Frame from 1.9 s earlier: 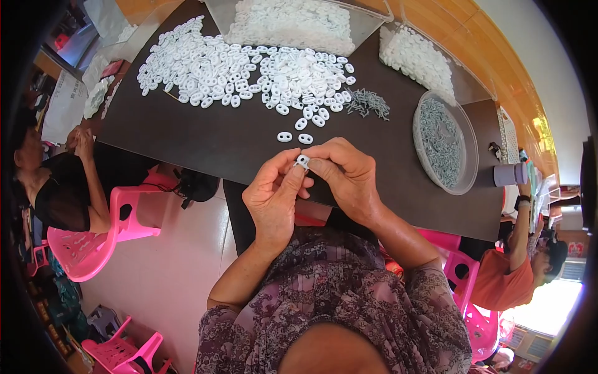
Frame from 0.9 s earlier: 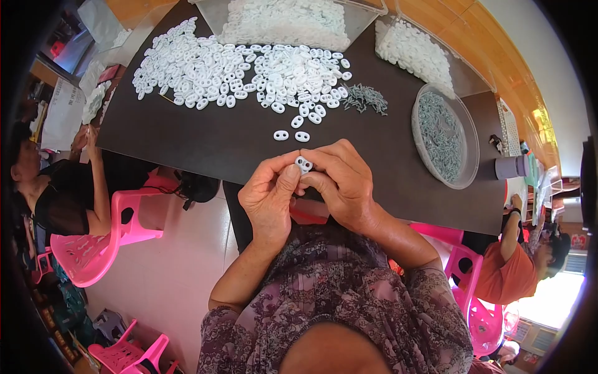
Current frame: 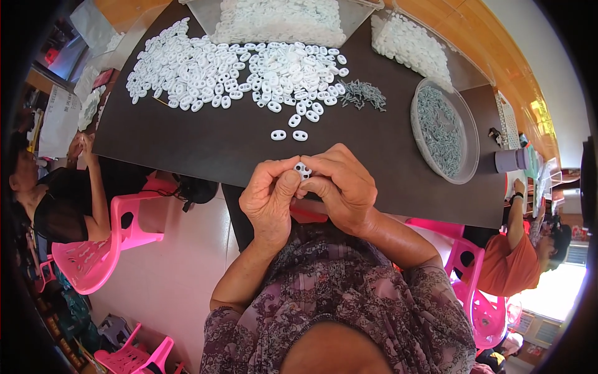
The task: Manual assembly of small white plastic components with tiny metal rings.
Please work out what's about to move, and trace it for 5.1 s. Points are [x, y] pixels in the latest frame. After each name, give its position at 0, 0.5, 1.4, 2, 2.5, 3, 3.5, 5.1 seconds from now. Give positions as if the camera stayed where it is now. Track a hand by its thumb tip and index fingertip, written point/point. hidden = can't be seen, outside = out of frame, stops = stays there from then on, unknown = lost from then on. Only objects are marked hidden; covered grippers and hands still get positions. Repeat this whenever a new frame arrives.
white two-hole plastic cord lock: [303, 170] [299, 169] [304, 182] [314, 175] hidden hidden hidden hidden
left hand: [294, 172]/[295, 160] [287, 170]/[288, 158] [295, 188]/[296, 173] [297, 183]/[301, 164] [250, 145]/[248, 131] [253, 113]/[256, 105] [257, 116]/[252, 112] [303, 156]/[302, 154]
right hand: [308, 176]/[307, 158] [301, 181]/[303, 157] [301, 187]/[308, 170] [313, 180]/[319, 164] [457, 34]/[458, 28] [427, 51]/[430, 44] [397, 91]/[397, 83] [345, 133]/[348, 130]

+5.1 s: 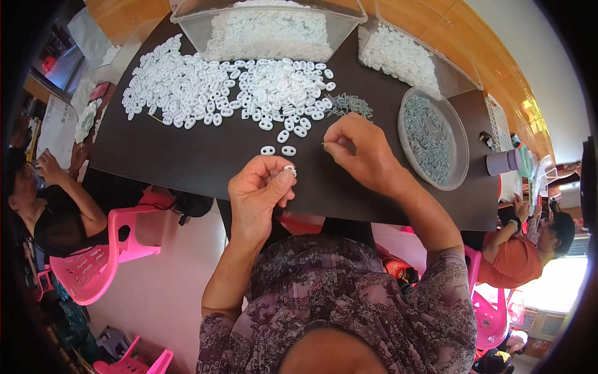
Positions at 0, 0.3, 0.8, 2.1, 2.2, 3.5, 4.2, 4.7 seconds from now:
white oval two-hole plastic shell: [289, 151] [289, 151] [289, 151] [289, 151] [289, 151] [293, 156] [295, 167] [291, 168]
small white plastic insert: [290, 170] [296, 174] [295, 178] [285, 181] [286, 181] [266, 175] [282, 179] [281, 180]
tiny metal spring: [323, 144] [304, 175] [301, 179] [292, 180] [291, 180] [274, 173] [290, 175] [287, 176]
left hand: [291, 170]/[291, 168] [296, 172]/[297, 168] [295, 178]/[296, 173] [286, 183]/[288, 177] [286, 183]/[288, 177] [264, 177]/[266, 170] [281, 183]/[280, 168] [283, 183]/[280, 171]
right hand: [333, 147]/[336, 143] [313, 176]/[312, 167] [309, 180]/[309, 171] [298, 182]/[295, 175] [298, 181]/[296, 176] [300, 158]/[296, 150] [303, 169]/[294, 158] [298, 169]/[291, 159]

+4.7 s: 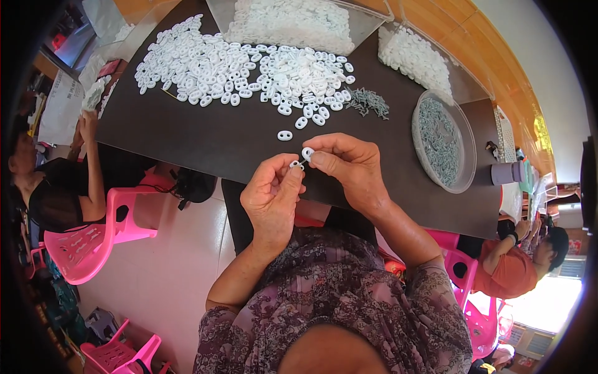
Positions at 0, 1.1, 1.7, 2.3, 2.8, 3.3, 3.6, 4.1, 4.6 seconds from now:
white oval two-hole plastic shell: [308, 154] [306, 163] [313, 165] [312, 170] [310, 168] [318, 170] [316, 172] [311, 174] [313, 176]
small white plastic insert: [296, 165] [301, 168] [310, 171] [311, 176] [312, 175] [317, 177] [315, 180] stops
left hand: [298, 169]/[296, 157] [305, 172]/[300, 153] [308, 173]/[307, 154] [308, 177]/[307, 156] [306, 172]/[306, 155] [310, 176]/[310, 156] [308, 176]/[309, 157] [303, 176]/[305, 162] [305, 178]/[305, 165]
right hand: [315, 156]/[308, 146] [318, 165]/[311, 156] [325, 169]/[318, 157] [322, 172]/[317, 164] [317, 183]/[318, 164] [319, 183]/[323, 163] [316, 186]/[320, 164] stops

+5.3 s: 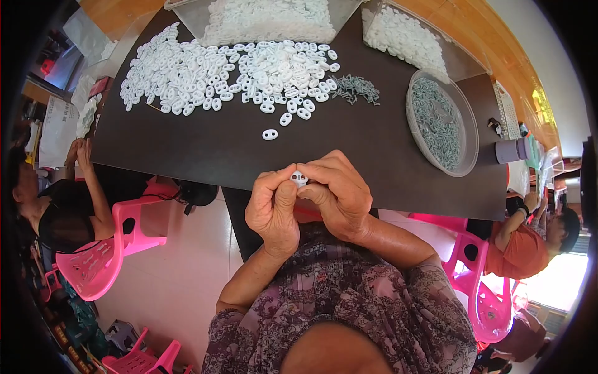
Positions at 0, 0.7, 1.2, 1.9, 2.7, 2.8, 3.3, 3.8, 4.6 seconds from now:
white oval two-hole plastic shell: [299, 178] [299, 179] [299, 180] [399, 55] hidden hidden hidden hidden hidden
left hand: [291, 182]/[291, 170] [291, 182]/[291, 170] [287, 183]/[290, 175] [245, 154]/[244, 140] [242, 113]/[243, 99] [244, 114]/[247, 101] [243, 113]/[240, 112] [241, 120]/[242, 108] [247, 125]/[247, 114]
right hand: [301, 187]/[304, 165] [299, 188]/[304, 167] [299, 187]/[303, 169] [410, 65]/[412, 56] [404, 59]/[405, 50] [399, 69]/[399, 58] [368, 113]/[367, 105] [361, 109]/[362, 105] [345, 117]/[347, 118]

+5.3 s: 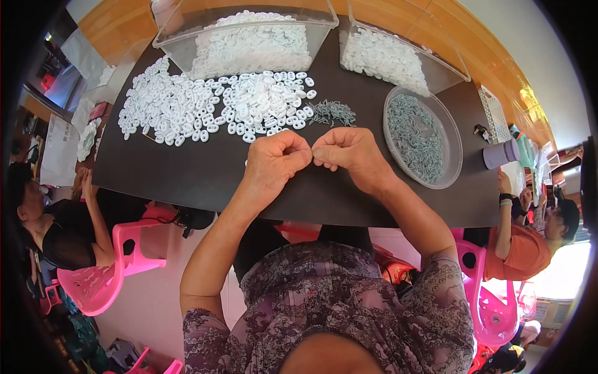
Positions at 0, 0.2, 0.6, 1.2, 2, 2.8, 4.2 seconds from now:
small white plastic insert: hidden hidden hidden hidden [280, 183] [283, 189] [241, 189]
tiny metal spring: [312, 152] [315, 147] [309, 150] [306, 165] [288, 182] [289, 187] [245, 183]
left hand: [307, 156]/[307, 155] [312, 153]/[311, 154] [304, 152]/[303, 154] [303, 165]/[302, 167] [280, 182]/[284, 179] [283, 190]/[287, 183] [238, 190]/[242, 180]
right hand: [317, 153]/[315, 153] [320, 147]/[320, 145] [331, 127]/[331, 121] [313, 168]/[313, 161] [298, 182]/[295, 178] [297, 189]/[294, 187] [267, 166]/[259, 162]

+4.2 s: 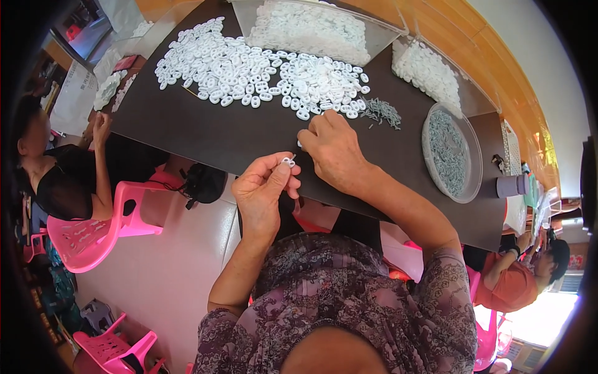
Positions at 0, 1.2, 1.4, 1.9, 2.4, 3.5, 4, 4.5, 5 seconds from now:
white oval two-hole plastic shell: [300, 143] hidden hidden [343, 172] [349, 166] [369, 181] [375, 174] [376, 171] [366, 174]
small white plastic insert: [288, 163] [322, 163] [325, 166] [322, 168] [331, 174] [341, 182] [359, 187] [362, 183] [353, 185]
tiny metal spring: [293, 157] hidden hidden hidden hidden hidden [366, 182] [367, 178] [357, 180]
left hand: [286, 163]/[289, 154] [318, 163]/[324, 157] [320, 163]/[327, 160] [318, 166]/[326, 162] [328, 169]/[335, 168] [340, 177]/[346, 176] [361, 190]/[358, 176] [364, 185]/[361, 173] [355, 188]/[353, 175]
right hand: [313, 147]/[307, 141] [338, 162]/[330, 169] [341, 161]/[331, 161] [346, 173]/[337, 165] [352, 165]/[349, 158] [368, 184]/[371, 176] [376, 178]/[373, 166] [378, 172]/[372, 165] [368, 176]/[365, 167]

